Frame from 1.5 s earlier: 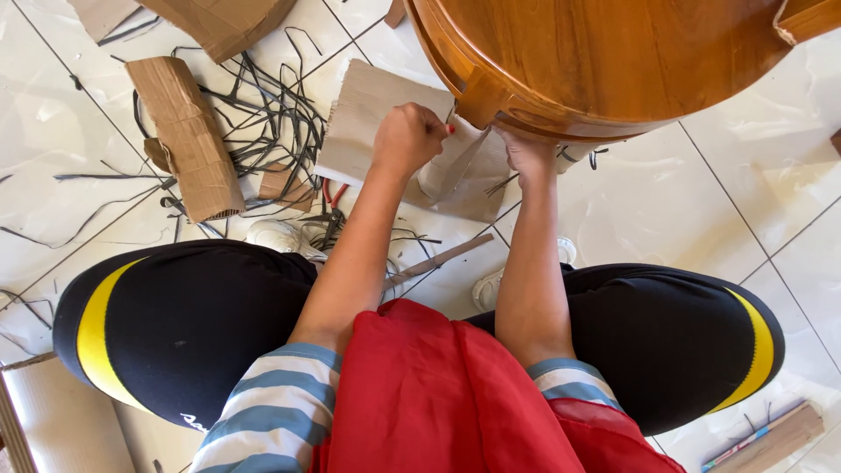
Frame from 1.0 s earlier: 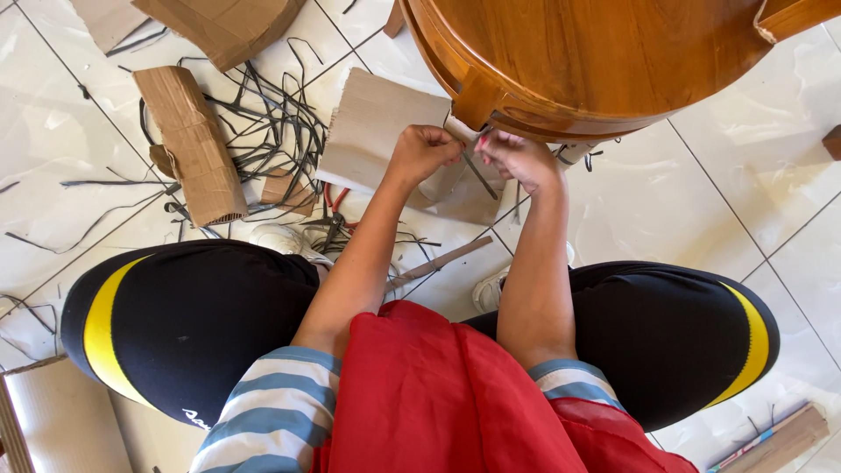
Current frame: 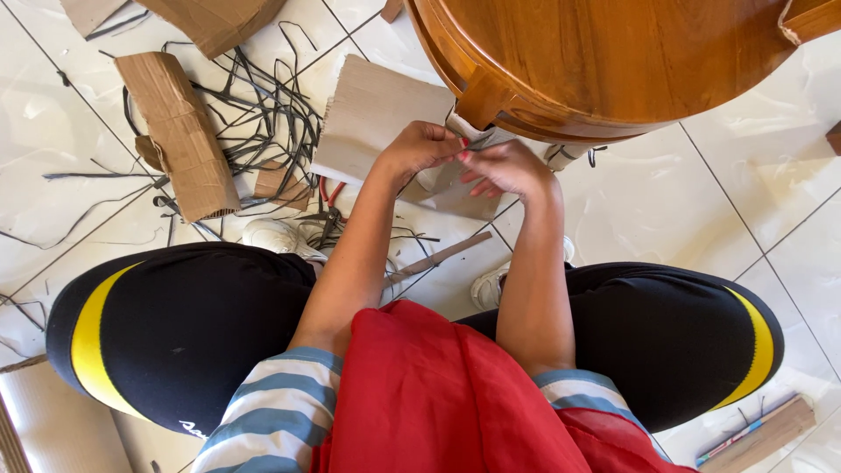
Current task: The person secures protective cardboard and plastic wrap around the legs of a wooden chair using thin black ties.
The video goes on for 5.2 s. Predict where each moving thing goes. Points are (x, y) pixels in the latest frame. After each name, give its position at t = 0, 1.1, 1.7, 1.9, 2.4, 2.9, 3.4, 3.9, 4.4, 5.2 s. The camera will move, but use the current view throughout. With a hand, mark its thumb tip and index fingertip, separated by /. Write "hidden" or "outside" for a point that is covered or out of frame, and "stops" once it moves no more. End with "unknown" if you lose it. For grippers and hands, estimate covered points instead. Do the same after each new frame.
left hand: (463, 144)/(460, 149) (457, 155)/(450, 157) (459, 156)/(449, 157) (460, 156)/(452, 156) (460, 155)/(450, 159) (463, 156)/(450, 160) (464, 157)/(454, 162) (469, 148)/(458, 162) (459, 153)/(458, 156) (439, 114)/(438, 126)
right hand: (463, 160)/(466, 169) (464, 151)/(460, 157) (466, 153)/(471, 153) (471, 148)/(478, 151) (474, 148)/(480, 152) (466, 147)/(473, 149) (466, 152)/(470, 152) (481, 150)/(486, 156) (512, 152)/(507, 152) (529, 131)/(525, 135)

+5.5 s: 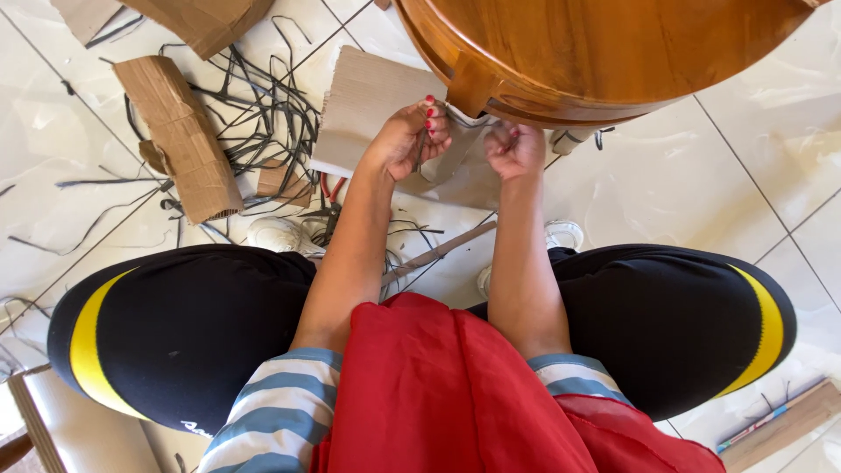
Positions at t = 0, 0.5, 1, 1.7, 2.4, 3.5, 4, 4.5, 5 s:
left hand: (431, 97)/(433, 111) (426, 103)/(426, 109) (431, 107)/(430, 115) (454, 130)/(439, 105) (468, 117)/(461, 107) (463, 121)/(468, 124) (457, 110)/(453, 105) (445, 113)/(451, 96) (439, 124)/(437, 108)
right hand: (514, 113)/(519, 127) (461, 158)/(452, 155) (500, 128)/(503, 144) (501, 110)/(498, 123) (500, 119)/(493, 131) (471, 123)/(478, 114) (480, 134)/(472, 124) (470, 133)/(466, 121) (471, 122)/(472, 125)

